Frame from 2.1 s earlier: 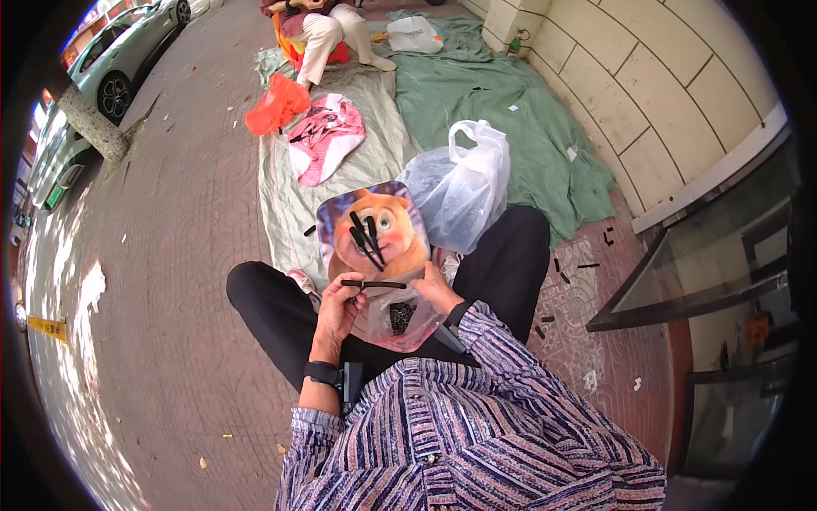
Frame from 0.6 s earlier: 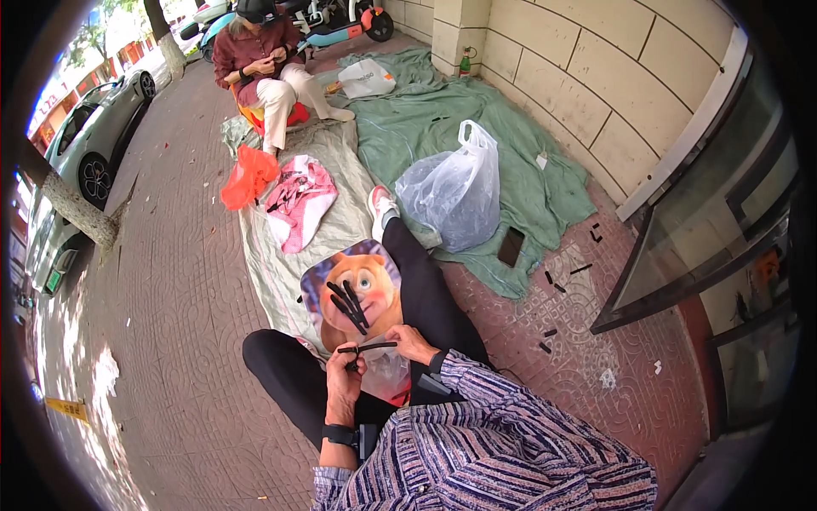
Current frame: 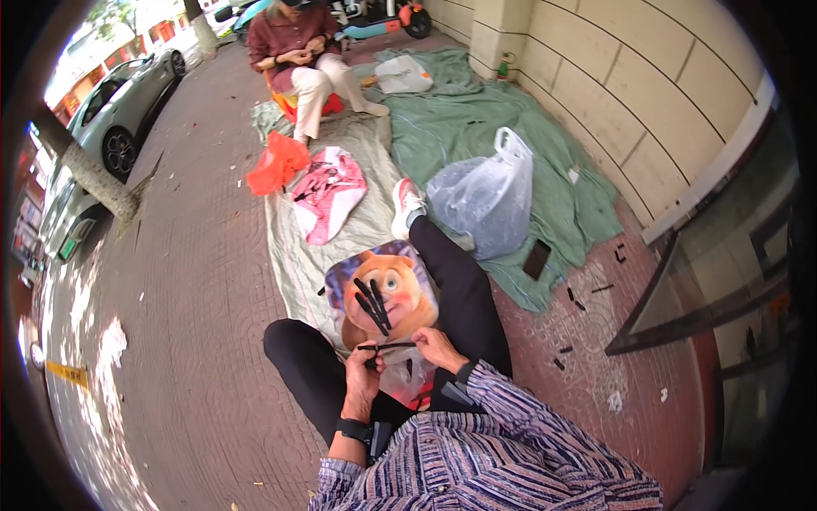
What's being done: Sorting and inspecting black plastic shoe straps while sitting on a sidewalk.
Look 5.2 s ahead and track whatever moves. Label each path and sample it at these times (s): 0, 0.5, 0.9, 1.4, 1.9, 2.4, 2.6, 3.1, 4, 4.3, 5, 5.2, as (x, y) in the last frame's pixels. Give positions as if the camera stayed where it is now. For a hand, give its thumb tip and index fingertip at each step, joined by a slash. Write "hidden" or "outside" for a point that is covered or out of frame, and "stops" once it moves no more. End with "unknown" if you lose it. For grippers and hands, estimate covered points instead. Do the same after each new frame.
black shoe strap with small buckle: (387, 346) (399, 345) (410, 346) (416, 348) (417, 348) (408, 344) (409, 346) (417, 348) (411, 347) stops
left hand: (372, 351)/(372, 342) (383, 348)/(387, 340) (395, 345)/(398, 339) (402, 346)/(406, 341) stops

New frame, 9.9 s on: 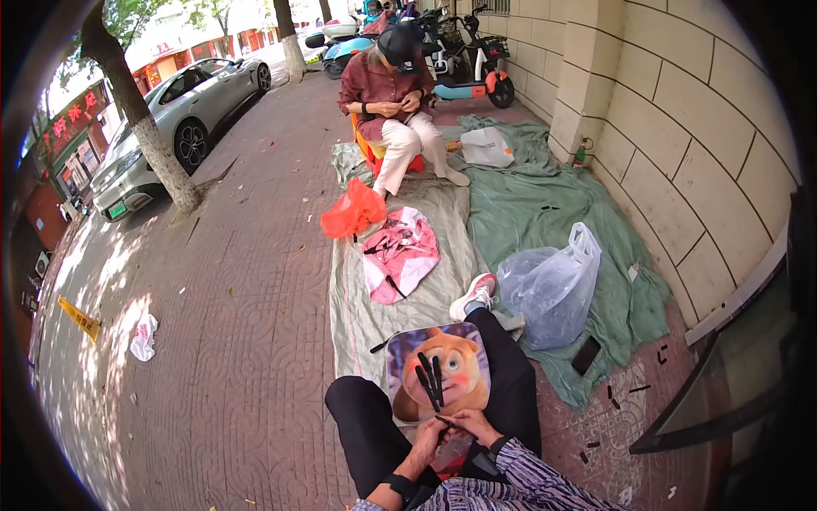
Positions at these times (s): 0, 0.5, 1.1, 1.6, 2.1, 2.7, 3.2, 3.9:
black shoe strap with small buckle: (452, 424) (452, 424) (452, 424) (451, 424) (451, 425) (451, 422) (440, 417) (439, 439)
left hand: (445, 421)/(453, 421) (444, 421)/(453, 421) (444, 421)/(452, 420) (444, 421)/(452, 421) (444, 422)/(452, 421) (442, 420)/(450, 419) (436, 418)/(441, 412) (443, 447)/(446, 435)
right hand: (452, 419)/(448, 421) (451, 419)/(448, 422) (452, 419)/(448, 421) (451, 419)/(448, 421) (451, 419)/(448, 422) (453, 417)/(449, 419) (457, 422)/(448, 416) (455, 443)/(448, 424)

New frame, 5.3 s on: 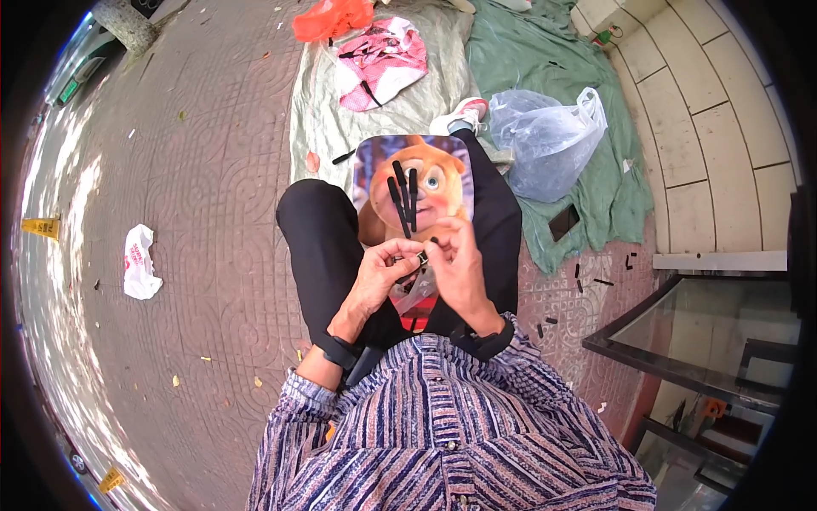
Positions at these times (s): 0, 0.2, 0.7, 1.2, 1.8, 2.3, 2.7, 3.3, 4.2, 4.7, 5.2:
black shoe strap with small buckle: (423, 258) (424, 256) (428, 251) (423, 256) (429, 255) (417, 274) (408, 275) (405, 284) (408, 278) (414, 271) (447, 172)
left hand: (418, 258)/(423, 247) (419, 259)/(424, 246) (411, 268)/(418, 244) (415, 262)/(421, 250) (406, 276)/(420, 246) (420, 260)/(420, 245) (416, 258)/(413, 255) (408, 256)/(408, 253) (414, 259)/(414, 260) (409, 254)/(415, 249) (474, 283)/(473, 273)
right hand: (431, 245)/(440, 224) (436, 241)/(446, 224) (441, 240)/(449, 223) (428, 244)/(440, 226) (445, 238)/(454, 223) (433, 251)/(430, 244) (422, 256)/(418, 249) (418, 264)/(423, 245) (425, 252)/(435, 233) (427, 243)/(437, 225) (461, 169)/(456, 172)

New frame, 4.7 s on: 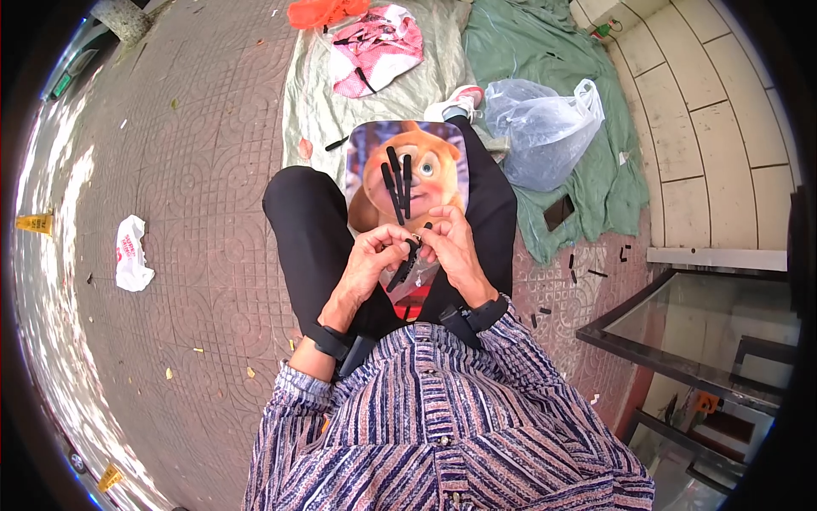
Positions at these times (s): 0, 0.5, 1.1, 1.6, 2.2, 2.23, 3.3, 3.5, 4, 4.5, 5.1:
black shoe strap with small buckle: (408, 259) (443, 160) (438, 166) (453, 149) (473, 126) (458, 137) (426, 241) (424, 245) (425, 246) (423, 245) (413, 236)
left hand: (404, 242)/(410, 236) (469, 272)/(469, 261) (495, 266)/(488, 266) (516, 286)/(525, 275) (464, 371)/(484, 369) (460, 360)/(478, 359) (407, 259)/(413, 239) (404, 260)/(412, 241) (403, 262)/(414, 243) (416, 251)/(417, 239) (397, 240)/(399, 228)
right hand: (422, 231)/(432, 213) (457, 157)/(451, 160) (453, 153)/(467, 151) (437, 162)/(446, 157) (476, 137)/(474, 135) (466, 143)/(465, 140) (440, 226)/(452, 210) (445, 225)/(452, 213) (448, 227)/(448, 219) (431, 236)/(432, 224) (459, 241)/(447, 214)

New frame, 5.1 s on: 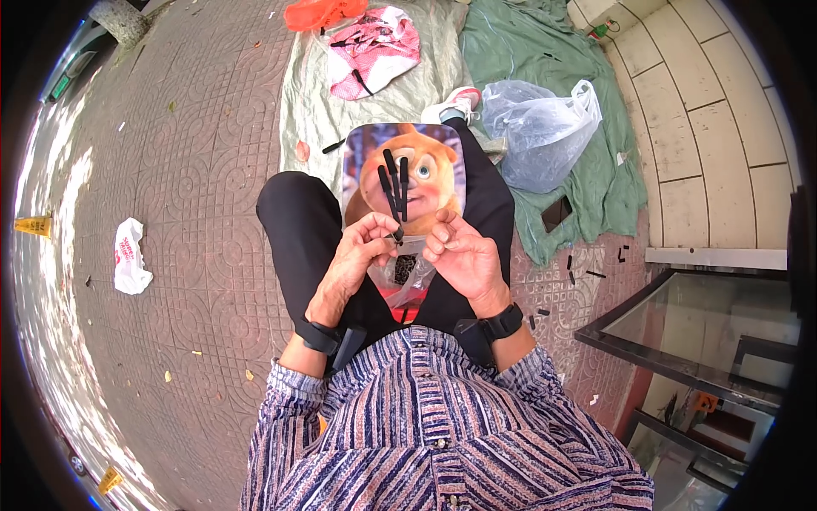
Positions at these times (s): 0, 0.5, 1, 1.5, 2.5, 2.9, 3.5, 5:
right hand: (455, 244)/(443, 216) (463, 254)/(447, 219) (465, 248)/(450, 215) (467, 238)/(448, 213) (460, 247)/(443, 218) (451, 252)/(436, 219) (426, 256)/(422, 225) (447, 231)/(442, 214)

